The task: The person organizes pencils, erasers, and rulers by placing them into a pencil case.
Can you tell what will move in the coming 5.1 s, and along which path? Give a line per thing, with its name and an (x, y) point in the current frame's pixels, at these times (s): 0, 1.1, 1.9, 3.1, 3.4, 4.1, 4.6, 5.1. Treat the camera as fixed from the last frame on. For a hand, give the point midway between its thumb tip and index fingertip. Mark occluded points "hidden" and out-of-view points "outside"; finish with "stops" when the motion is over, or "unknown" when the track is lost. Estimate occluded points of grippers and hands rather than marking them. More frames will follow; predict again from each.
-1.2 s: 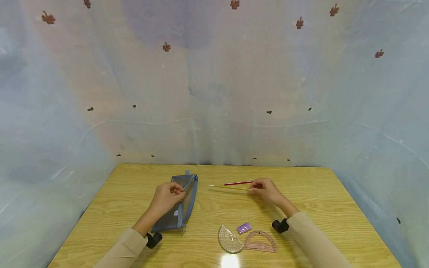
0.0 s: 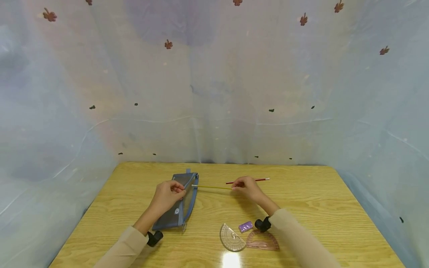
yellow pencil: (214, 188) (204, 187) (198, 185) (196, 187) (195, 188) (192, 191) (191, 193) (190, 195)
right hand: (230, 189) (216, 190) (210, 190) (203, 192) (201, 194) (197, 197) (194, 199) (191, 200)

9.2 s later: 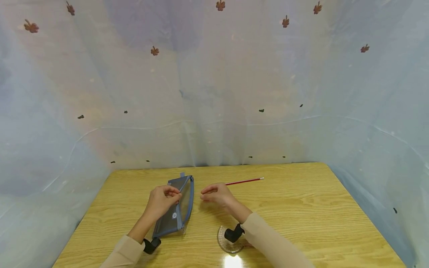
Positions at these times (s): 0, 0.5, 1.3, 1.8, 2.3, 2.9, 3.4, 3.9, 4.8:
right hand: (199, 196) (207, 192) (218, 190) (225, 187) (232, 185) (239, 180) (244, 177) (248, 174) (254, 173)

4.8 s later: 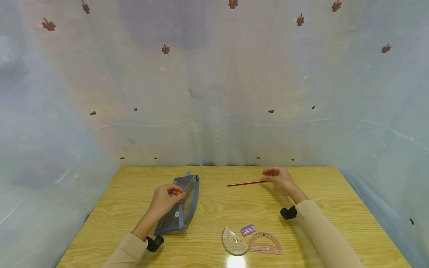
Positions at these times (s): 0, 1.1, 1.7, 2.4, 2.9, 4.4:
right hand: (261, 175) (262, 178) (261, 181) stops

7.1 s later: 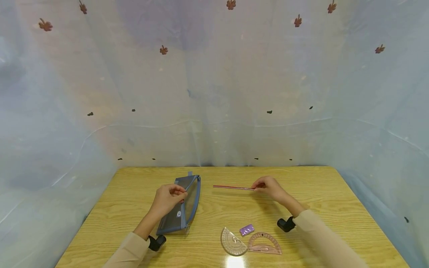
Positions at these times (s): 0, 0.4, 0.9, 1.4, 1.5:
red pencil: (236, 188) (228, 189) (220, 190) (216, 190) (214, 189)
right hand: (250, 190) (242, 192) (234, 193) (229, 193) (228, 192)

